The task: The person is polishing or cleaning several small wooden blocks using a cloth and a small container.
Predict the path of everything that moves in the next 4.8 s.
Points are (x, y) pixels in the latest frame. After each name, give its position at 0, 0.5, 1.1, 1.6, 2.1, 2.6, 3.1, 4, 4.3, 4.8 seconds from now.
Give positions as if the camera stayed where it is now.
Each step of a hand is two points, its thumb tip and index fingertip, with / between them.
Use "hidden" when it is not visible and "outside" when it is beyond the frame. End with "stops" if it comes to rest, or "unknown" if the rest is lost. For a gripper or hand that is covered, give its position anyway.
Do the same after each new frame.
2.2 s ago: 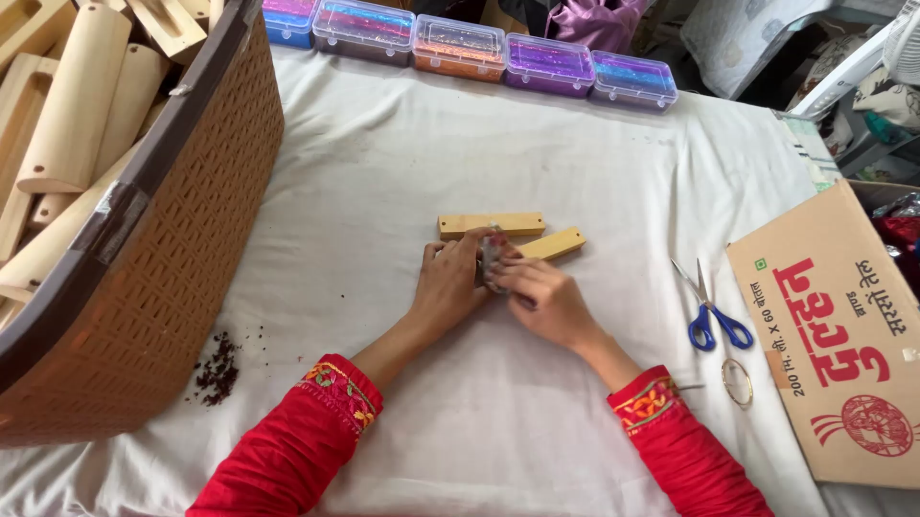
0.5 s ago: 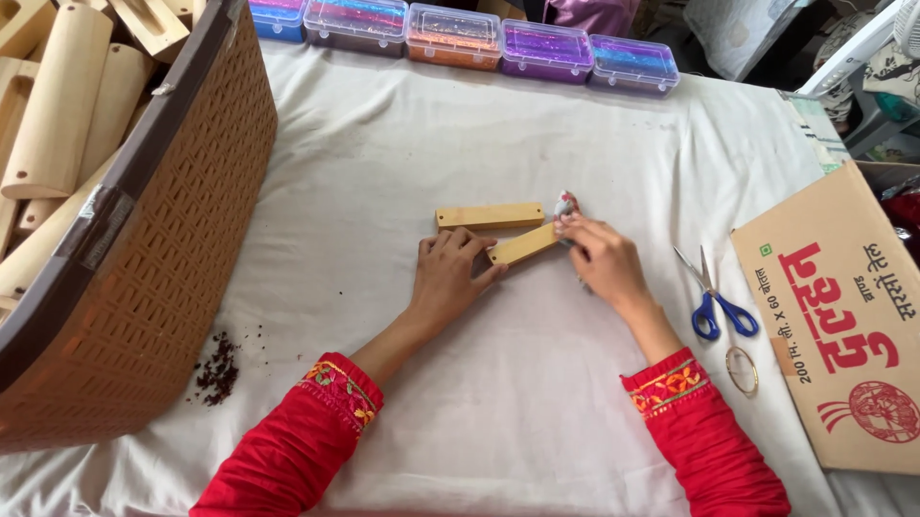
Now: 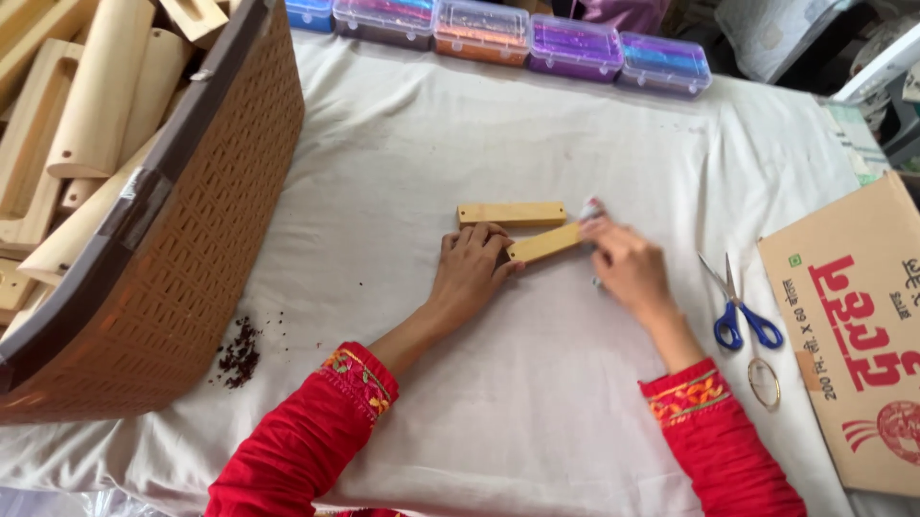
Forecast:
small floral cloth: (594, 230) (580, 225) (530, 238) (523, 244) (522, 244) (530, 238) (538, 238) (545, 234) (596, 233) (559, 237)
left hand: (522, 265)/(507, 243) (518, 267)/(507, 240) (515, 266)/(512, 245) (508, 260)/(516, 224) (512, 261)/(519, 218) (514, 261)/(517, 243) (518, 257)/(520, 246) (516, 271)/(516, 245) (515, 265)/(508, 251) (517, 267)/(505, 252)
right hand: (602, 242)/(586, 229) (597, 247)/(578, 231) (545, 266)/(529, 250) (547, 273)/(532, 259) (550, 268)/(532, 254) (549, 267)/(535, 256) (549, 274)/(532, 263) (562, 269)/(541, 253) (605, 240)/(590, 227) (546, 267)/(547, 235)

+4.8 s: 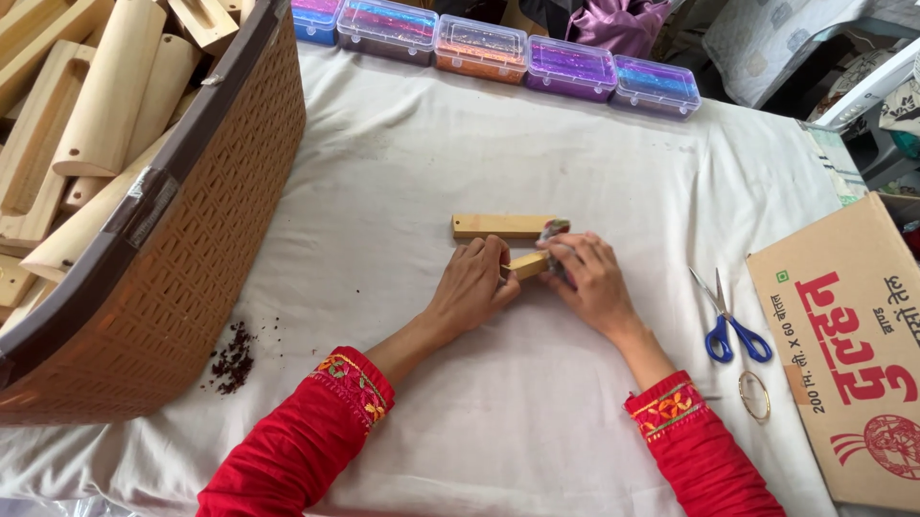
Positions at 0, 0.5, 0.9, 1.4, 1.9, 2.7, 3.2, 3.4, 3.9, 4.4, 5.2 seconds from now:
slotted wooden block: (545, 260) (558, 281) (567, 264) (566, 264) (564, 264) (552, 264) (551, 265) (557, 263) stops
small floral cloth: (555, 246) (575, 267) (536, 262) (540, 254) (535, 255) (582, 242) (596, 244) (540, 254) (537, 256) (513, 247) (593, 234)
left hand: (513, 274)/(502, 259) (537, 305)/(523, 276) (524, 293)/(499, 277) (524, 293)/(499, 276) (520, 292)/(498, 281) (527, 288)/(497, 273) (526, 289)/(496, 272) (525, 288)/(496, 274) (520, 288)/(496, 272) (519, 287)/(497, 262) (526, 286)/(502, 269)
right hand: (542, 275)/(544, 243) (560, 265)/(571, 263) (519, 303)/(526, 265) (529, 286)/(518, 267) (521, 286)/(505, 256) (584, 244)/(576, 234) (602, 252)/(596, 240) (543, 279)/(536, 268) (540, 282)/(527, 268) (529, 279)/(520, 252) (590, 252)/(584, 248)

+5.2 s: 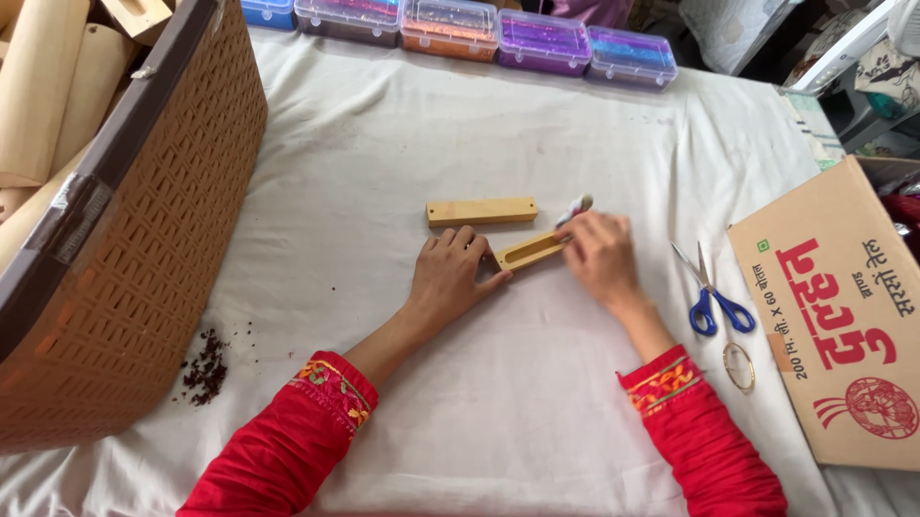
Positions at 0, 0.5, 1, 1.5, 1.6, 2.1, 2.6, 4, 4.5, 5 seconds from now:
slotted wooden block: (538, 247) (536, 249) (533, 254) (518, 252) (518, 252) (524, 257) (523, 261) (527, 261) stops
small floral cloth: (575, 220) (555, 231) (548, 241) (533, 234) (533, 234) (537, 240) stops
left hand: (508, 277)/(482, 260) (504, 277)/(479, 261) (493, 290)/(481, 267) (198, 333)/(194, 343) (186, 344)/(175, 352) (163, 392)/(163, 393) (160, 392)/(160, 401) unknown
right hand: (573, 238)/(566, 234) (564, 242)/(554, 224) (550, 249)/(542, 237) (533, 245)/(524, 237) (534, 247)/(523, 237) (537, 251)/(528, 241) (539, 255)/(529, 244) stops

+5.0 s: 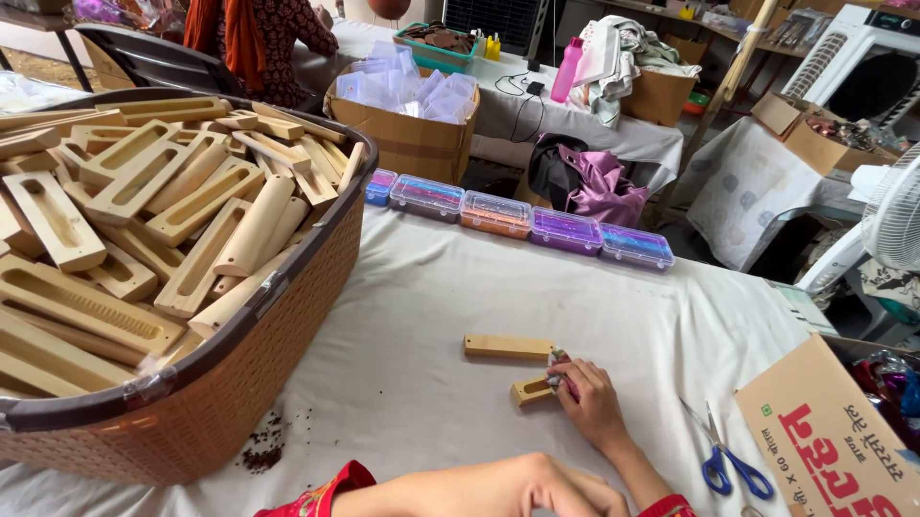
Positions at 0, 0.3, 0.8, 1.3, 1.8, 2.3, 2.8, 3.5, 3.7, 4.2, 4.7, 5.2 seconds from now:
slotted wooden block: (551, 385) (544, 385) (549, 381) (555, 373) (560, 373) (553, 375) (560, 371) (543, 362) (555, 358) (556, 359) (557, 358) (563, 367)
small floral cloth: (558, 371) (559, 370) (561, 367) (540, 366) (529, 370) (534, 365) (537, 361) (575, 348) (539, 350) (520, 350) (527, 351) (539, 356)
left hand: outside (501, 424)/(502, 405) (410, 380)/(423, 356) (523, 396)/(521, 346) (524, 395)/(518, 349) (522, 393)/(515, 353) (526, 388)/(520, 362) (517, 375)/(506, 365) (518, 374)/(513, 350) (507, 376)/(506, 359) (511, 378)/(509, 363) (522, 387)/(515, 369)
right hand: (560, 383)/(554, 371) (560, 381)/(552, 372) (562, 379)/(553, 366) (548, 374)/(543, 357) (536, 385)/(533, 365) (538, 385)/(528, 369) (546, 393)/(531, 379) (584, 370)/(569, 352) (550, 381)/(535, 365) (543, 373)/(522, 358) (540, 379)/(524, 363) (548, 381)/(537, 371)

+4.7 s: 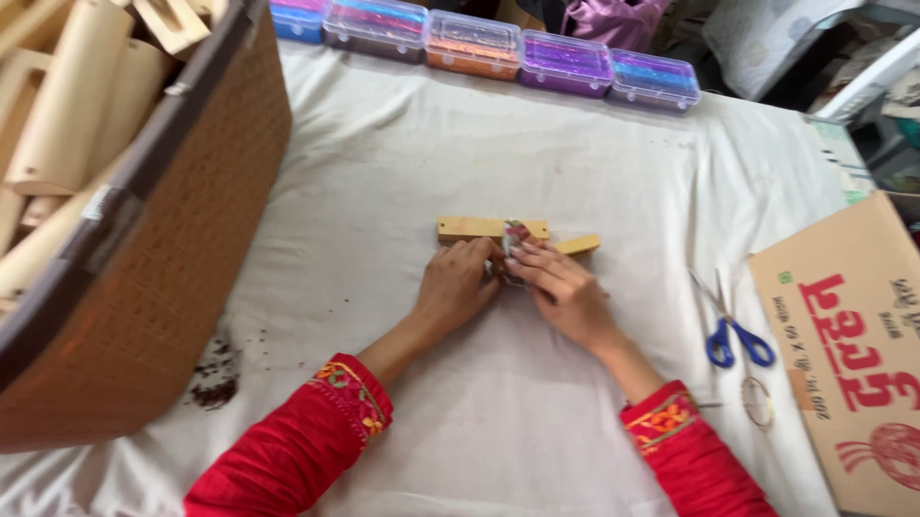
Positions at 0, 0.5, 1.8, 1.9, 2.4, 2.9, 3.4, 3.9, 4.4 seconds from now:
slotted wooden block: (552, 251) (559, 263) (546, 255) (548, 255) (548, 254) (535, 262) (535, 257) (542, 275) (543, 274)
small floral cloth: (516, 246) (530, 250) (532, 251) (543, 247) (546, 243) (566, 244) (583, 239) (576, 263) (575, 266)
left hand: (497, 277)/(494, 260) (511, 289)/(502, 270) (512, 278)/(499, 251) (514, 281)/(494, 260) (511, 280)/(495, 261) (501, 274)/(496, 249) (500, 272)/(508, 249) (519, 299)/(508, 262) (515, 299)/(508, 259)
right hand: (531, 277)/(513, 261) (540, 278)/(528, 268) (543, 278)/(530, 266) (550, 278)/(536, 263) (550, 278)/(531, 263) (567, 269)/(552, 255) (578, 262)/(561, 246) (568, 263)/(569, 252) (572, 268)/(563, 254)

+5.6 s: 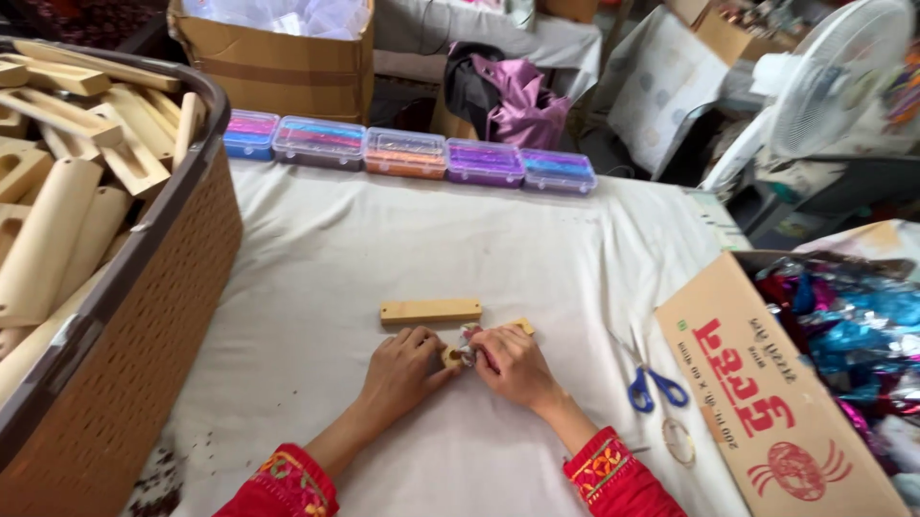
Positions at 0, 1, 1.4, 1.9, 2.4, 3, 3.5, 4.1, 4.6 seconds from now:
slotted wooden block: (489, 345) (484, 319) (485, 328) (492, 324) (481, 328) (475, 326) (479, 337) (364, 268) (363, 269)
slotted wooden block: (430, 312) (430, 312) (430, 312) (430, 312) (430, 312) (430, 312) (430, 312) (430, 312) (470, 324)
small floral cloth: (470, 346) (462, 315) (465, 322) (469, 321) (470, 320) (508, 316) (519, 327) (508, 321) (486, 309)
left hand: (454, 371)/(438, 350) (456, 351)/(443, 334) (450, 351)/(444, 320) (456, 351)/(449, 333) (451, 345)/(436, 315) (450, 340)/(435, 319) (450, 350)/(452, 316) (339, 281)/(336, 267) (436, 344)/(427, 307)
right hand: (478, 352)/(476, 341) (475, 346)/(459, 326) (477, 341)/(463, 325) (480, 345)/(469, 336) (484, 343)/(469, 329) (513, 322)/(499, 308) (519, 315)/(507, 303) (506, 323)/(507, 313) (493, 327)/(487, 310)

